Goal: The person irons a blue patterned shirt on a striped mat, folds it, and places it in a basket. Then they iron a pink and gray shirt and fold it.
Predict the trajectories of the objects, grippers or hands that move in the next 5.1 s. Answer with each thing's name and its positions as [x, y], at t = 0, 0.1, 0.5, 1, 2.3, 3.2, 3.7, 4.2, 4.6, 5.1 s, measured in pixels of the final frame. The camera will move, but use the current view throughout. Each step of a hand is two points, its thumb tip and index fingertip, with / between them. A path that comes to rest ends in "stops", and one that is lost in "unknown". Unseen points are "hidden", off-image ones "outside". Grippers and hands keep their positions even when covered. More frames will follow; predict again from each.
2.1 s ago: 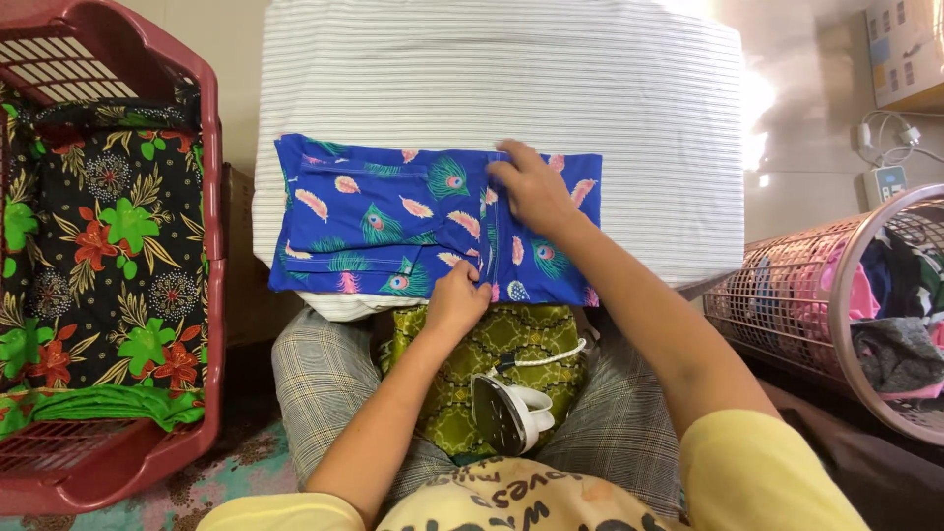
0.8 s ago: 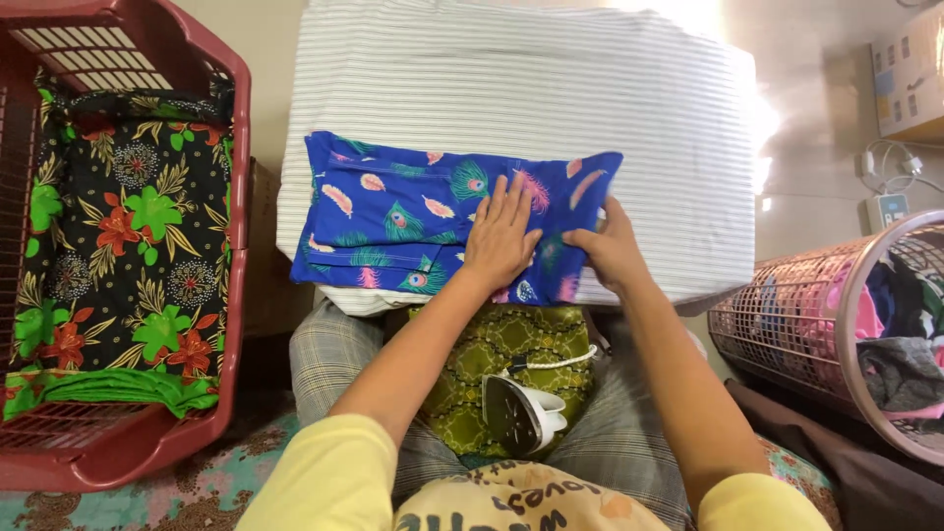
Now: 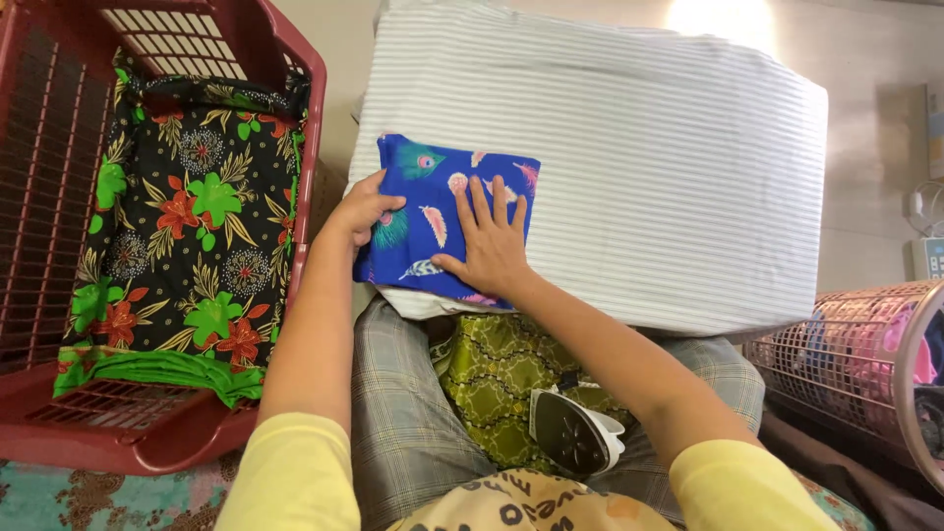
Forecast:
blue feather-print shirt: [445, 221] [441, 222] [444, 218] [401, 215] [217, 287] [190, 300] [179, 279] [146, 281] stops
left hand: [403, 202]/[405, 173] [398, 201]/[398, 171] [439, 219]/[407, 180] [385, 186]/[406, 171] [161, 304]/[142, 287] [163, 348]/[120, 364] [213, 279]/[151, 304] [354, 187]/[292, 170] [553, 184]/[517, 139] [704, 229]/[700, 171]
right hand: [433, 260]/[460, 188] [433, 262]/[462, 191] [481, 227]/[525, 179] [397, 256]/[378, 181] [248, 246]/[190, 218] [262, 259]/[264, 250] [273, 236]/[257, 200] [433, 191]/[434, 152] [622, 205]/[640, 176] [783, 257]/[809, 236]

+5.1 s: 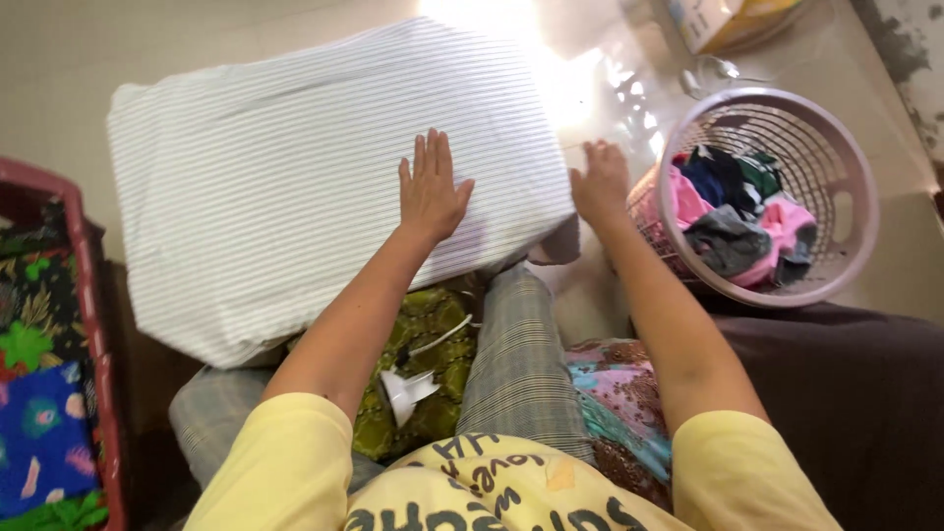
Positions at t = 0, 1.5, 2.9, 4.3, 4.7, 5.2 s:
pink and gray shirt: [749, 243] [533, 134] [415, 195] [315, 206] [354, 263] [360, 227]
left hand: [471, 183]/[439, 135] [489, 59]/[496, 31] [289, 205]/[283, 206] outside outside [25, 193]/[33, 173]
right hand: [574, 173]/[586, 145] [601, 213]/[602, 164] [538, 93]/[563, 97] [604, 161]/[586, 154] [675, 109]/[657, 119] [575, 48]/[565, 52]

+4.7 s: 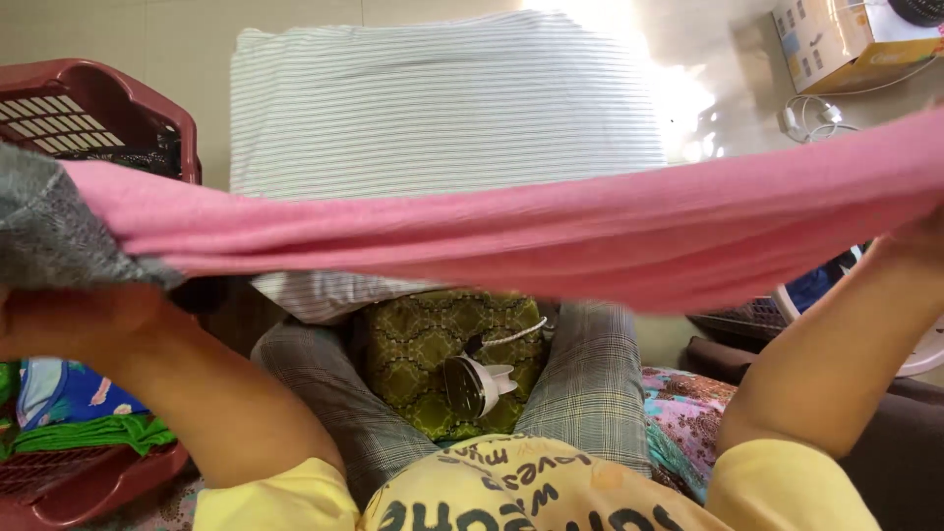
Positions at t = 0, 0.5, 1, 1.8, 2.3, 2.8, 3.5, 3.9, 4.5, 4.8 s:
pink and gray shirt: [487, 236] [478, 203] [463, 134] [444, 121] [440, 126] [450, 149] stops
white clothes iron: [478, 386] [478, 386] [478, 386] [478, 386] [478, 386] [478, 386] [478, 386] [478, 386] [483, 382] [516, 255]
left hand: [82, 178]/[85, 161] [203, 115]/[208, 98] [317, 68]/[286, 49] [280, 210]/[266, 215] [271, 209]/[255, 218] [263, 259]/[234, 259] [304, 175]/[290, 180] [379, 194]/[375, 191] [456, 262]/[460, 255] [455, 268]/[466, 256]
right hand: [852, 139]/[827, 146] [740, 69]/[728, 71] [666, 26]/outside [644, 174]/[652, 177] [626, 170]/[629, 185] [673, 226]/[685, 231] [581, 169]/[616, 139] [571, 284]/[561, 261] [495, 390]/[499, 381] [525, 255]/[532, 244]

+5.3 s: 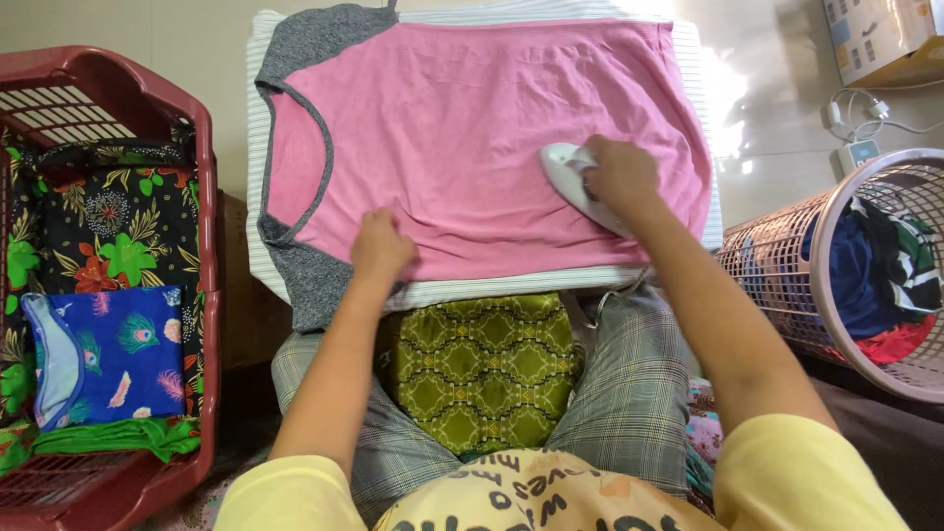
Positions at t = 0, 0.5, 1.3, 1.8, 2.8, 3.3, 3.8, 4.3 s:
white clothes iron: [587, 186] [530, 229] [556, 199] [518, 200] [485, 224] [498, 225] [449, 214] [418, 233]
left hand: [402, 235]/[385, 211] [338, 209]/[300, 210] [490, 275]/[490, 269] [472, 307]/[482, 291] [320, 226]/[300, 214] [298, 235]/[289, 240] [318, 242]/[298, 241] [276, 240]/[272, 250]
right hand: [584, 172]/[589, 155] [514, 234]/[529, 212] [526, 201]/[552, 183] [489, 206]/[511, 186] [456, 234]/[473, 212] [462, 230]/[484, 214] [411, 213]/[428, 197] [389, 240]/[402, 223]

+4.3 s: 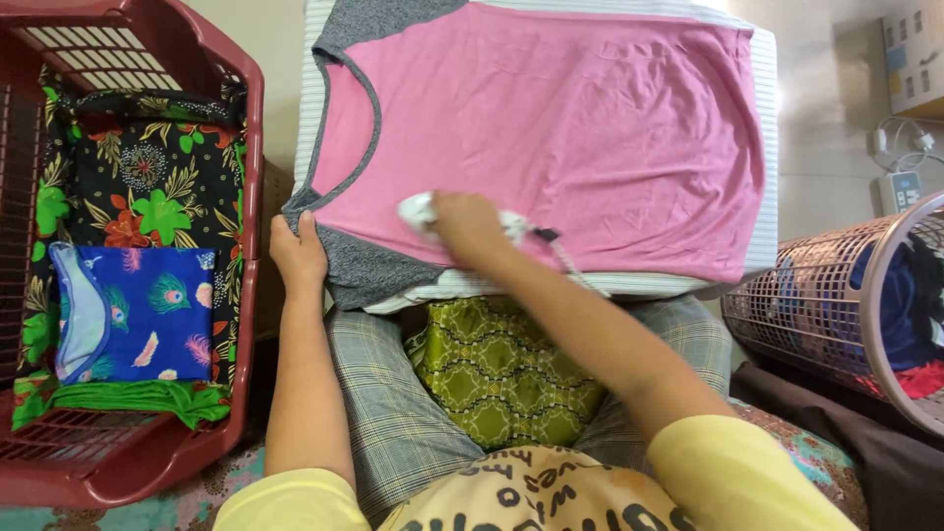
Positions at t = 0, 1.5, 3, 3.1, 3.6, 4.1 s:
pink and gray shirt: [528, 145] [539, 142] [526, 145] [519, 142] [520, 143] [506, 145]
white clothes iron: [454, 221] [630, 258] [597, 194] [587, 189] [584, 169] [604, 152]
left hand: [308, 212]/[301, 221] [514, 289]/[515, 272] [613, 182]/[596, 168] [603, 183]/[590, 168] [604, 167]/[583, 146] [625, 161]/[605, 139]
right hand: [426, 226]/[441, 210] [610, 261]/[635, 249] [706, 168]/[715, 170] [717, 193]/[765, 202] [750, 218]/[777, 224] [707, 66]/[770, 17]

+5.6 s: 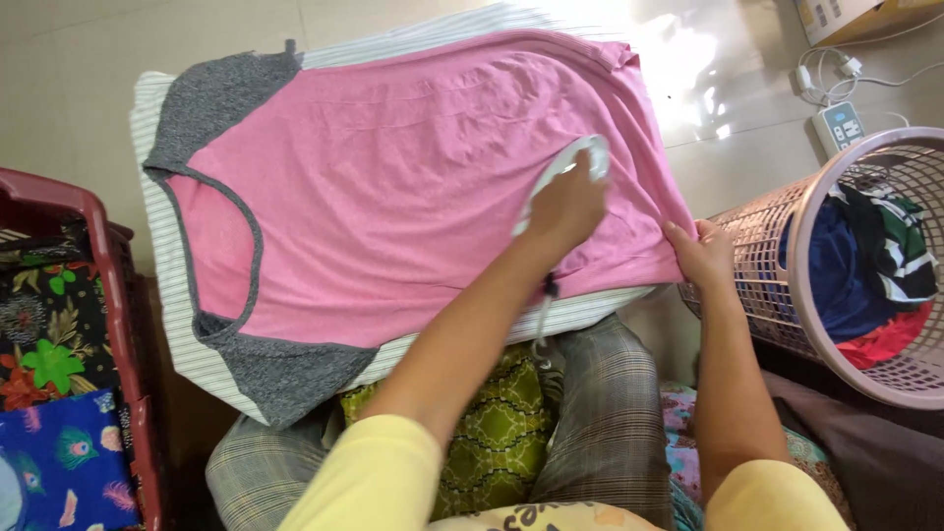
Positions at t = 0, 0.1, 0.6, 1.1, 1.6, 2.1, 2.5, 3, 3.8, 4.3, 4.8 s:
pink and gray shirt: [413, 204] [415, 202] [413, 202] [412, 201] [416, 188] [420, 188] [433, 190] [440, 186] [414, 206] [418, 204] [423, 196]
white clothes iron: [563, 189] [569, 187] [595, 196] [446, 246] [417, 228] [368, 216] [350, 186] [323, 211] [336, 224] [357, 241] [322, 263]
left hand: [600, 182]/[582, 158] [612, 181]/[593, 163] [639, 190]/[620, 168] [474, 239]/[447, 211] [438, 219]/[406, 191] [379, 203]/[347, 183] [355, 167]/[326, 154] [327, 191]/[297, 180] [372, 213]/[343, 198] [276, 248]/[262, 256] [262, 263]/[260, 270]
right hand: [668, 226]/[674, 234] [671, 225]/[676, 233] [673, 220]/[682, 232] [670, 221]/[684, 230] [673, 219]/[688, 229] [674, 218]/[690, 227] [678, 216]/[694, 227] [682, 216]/[699, 225] [322, 198]/[355, 207] [319, 201]/[345, 198] [279, 251]/[304, 240]

